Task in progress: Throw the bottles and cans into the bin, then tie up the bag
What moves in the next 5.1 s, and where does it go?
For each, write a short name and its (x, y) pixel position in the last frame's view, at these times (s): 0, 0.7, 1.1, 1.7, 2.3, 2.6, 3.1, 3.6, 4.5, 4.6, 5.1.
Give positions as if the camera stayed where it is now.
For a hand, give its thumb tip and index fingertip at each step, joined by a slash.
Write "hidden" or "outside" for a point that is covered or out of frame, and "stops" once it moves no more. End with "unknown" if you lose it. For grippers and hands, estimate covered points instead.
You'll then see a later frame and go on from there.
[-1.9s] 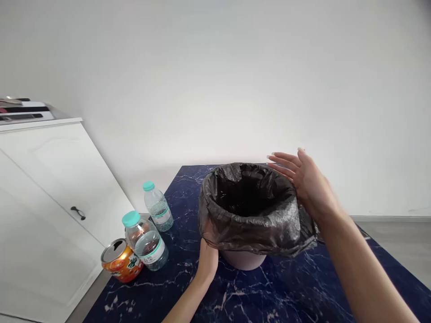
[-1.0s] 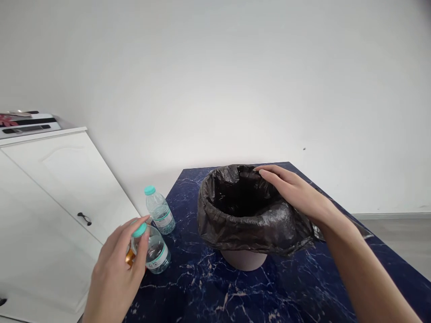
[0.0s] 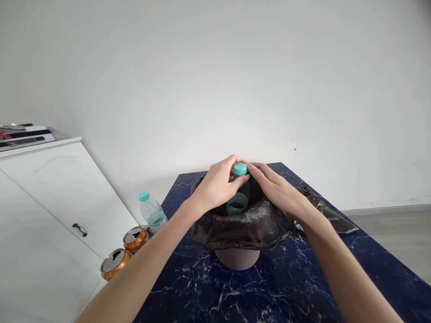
clear plastic bottle with teal cap: (238, 195) (246, 202) stops
clear plastic bottle with teal cap: (154, 214) (154, 214) (155, 213) (198, 179) (210, 180) (219, 195) (226, 199) stops
black trash bag: (242, 215) (242, 215) (242, 215) (242, 215) (242, 215) (242, 215) (242, 215) (239, 206) (237, 207) (238, 207) (232, 204)
left hand: (247, 178)/(251, 167) (160, 191)/(150, 181) (154, 192)/(154, 181) (206, 145)/(205, 119) (216, 148)/(222, 123) (232, 167)/(240, 148) (234, 170)/(233, 167) (203, 176)/(199, 182) (223, 204)/(209, 204) (219, 201)/(209, 207) (190, 179)/(184, 191)

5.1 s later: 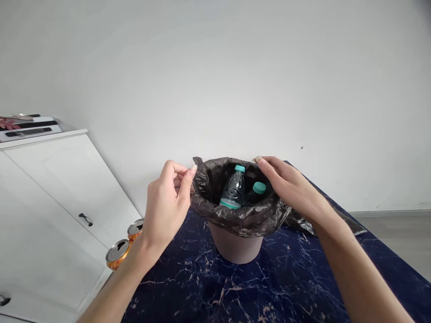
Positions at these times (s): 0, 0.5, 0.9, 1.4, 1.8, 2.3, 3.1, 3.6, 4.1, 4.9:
orange soda can: (138, 232) (138, 232) (138, 232) (143, 210) (220, 164) (234, 204) hidden hidden hidden hidden
orange soda can: (121, 257) (121, 257) (121, 257) (121, 257) (121, 257) (121, 257) (131, 261) (172, 162) (241, 187) (231, 187)
left hand: (195, 172)/(189, 184) (198, 217)/(194, 203) (151, 213)/(142, 205) (147, 210)/(135, 193) (226, 164)/(201, 118) (244, 171)/(235, 152) (134, 254)/(121, 240) (193, 179)/(170, 144) (255, 178)/(238, 151) (215, 171)/(203, 172)
right hand: (258, 159)/(252, 164) (249, 168)/(242, 170) (249, 169)/(242, 170) (248, 169)/(242, 171) (255, 163)/(246, 164) (258, 161)/(246, 163) (252, 166)/(245, 166) (253, 165)/(244, 166) (268, 153)/(254, 168) (259, 170)/(253, 173)

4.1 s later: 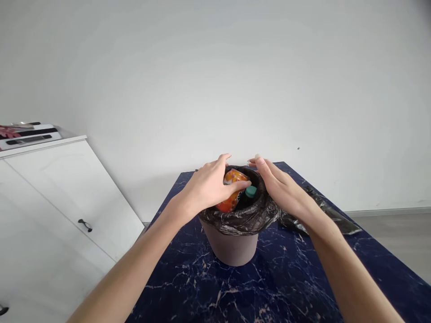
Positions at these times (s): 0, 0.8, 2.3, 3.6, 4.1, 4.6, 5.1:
orange soda can: (231, 191) (220, 192) stops
black trash bag: (239, 205) (237, 204) (241, 200) (249, 184) stops
left hand: (247, 182)/(231, 155) (209, 175)/(198, 176) (209, 176)/(199, 182) (215, 185)/(210, 179) (192, 156)/(193, 162) (177, 166)/(175, 163) (218, 208)/(225, 201)
right hand: (257, 157)/(246, 171) (252, 173)/(247, 176) unknown

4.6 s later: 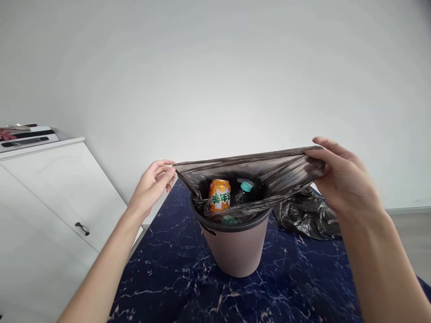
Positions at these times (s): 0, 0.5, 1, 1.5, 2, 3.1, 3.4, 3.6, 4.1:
black trash bag: (246, 186) (246, 184) (252, 185) (250, 184) (252, 182) (248, 190) (238, 201) (238, 202) (233, 209)
left hand: (178, 168)/(175, 166) (219, 211)/(226, 204) (229, 211)/(223, 221) (224, 169)/(221, 182) (207, 192)/(213, 196) unknown
right hand: (302, 152)/(312, 141) (300, 152)/(311, 145) (298, 152)/(308, 145) (291, 154)/(295, 149) (310, 149)/(323, 138) (327, 144)/(336, 143) (314, 152)/(323, 148) (334, 148)/(324, 147) (291, 213)/(259, 175)

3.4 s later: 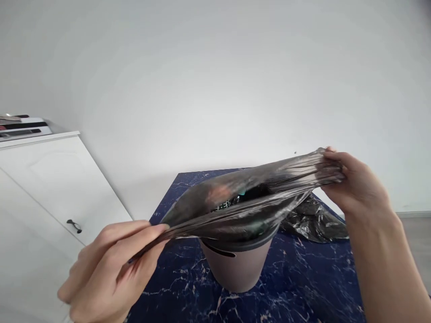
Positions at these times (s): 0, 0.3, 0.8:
black trash bag: (244, 202) (244, 203) (238, 209)
left hand: (162, 234)/(158, 226) (157, 253)/(139, 225) (200, 251)/(202, 190)
right hand: (319, 155)/(328, 152) (341, 151)/(329, 151) (297, 216)/(263, 176)

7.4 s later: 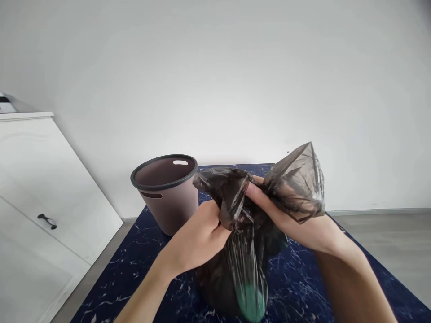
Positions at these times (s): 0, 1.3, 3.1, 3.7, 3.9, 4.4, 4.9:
black trash bag: (246, 240) (234, 236) (229, 243) (240, 247) (235, 248) (236, 246) (238, 250)
right hand: (239, 196)/(229, 181) (252, 169)/(257, 179) (204, 232)/(214, 222) unknown

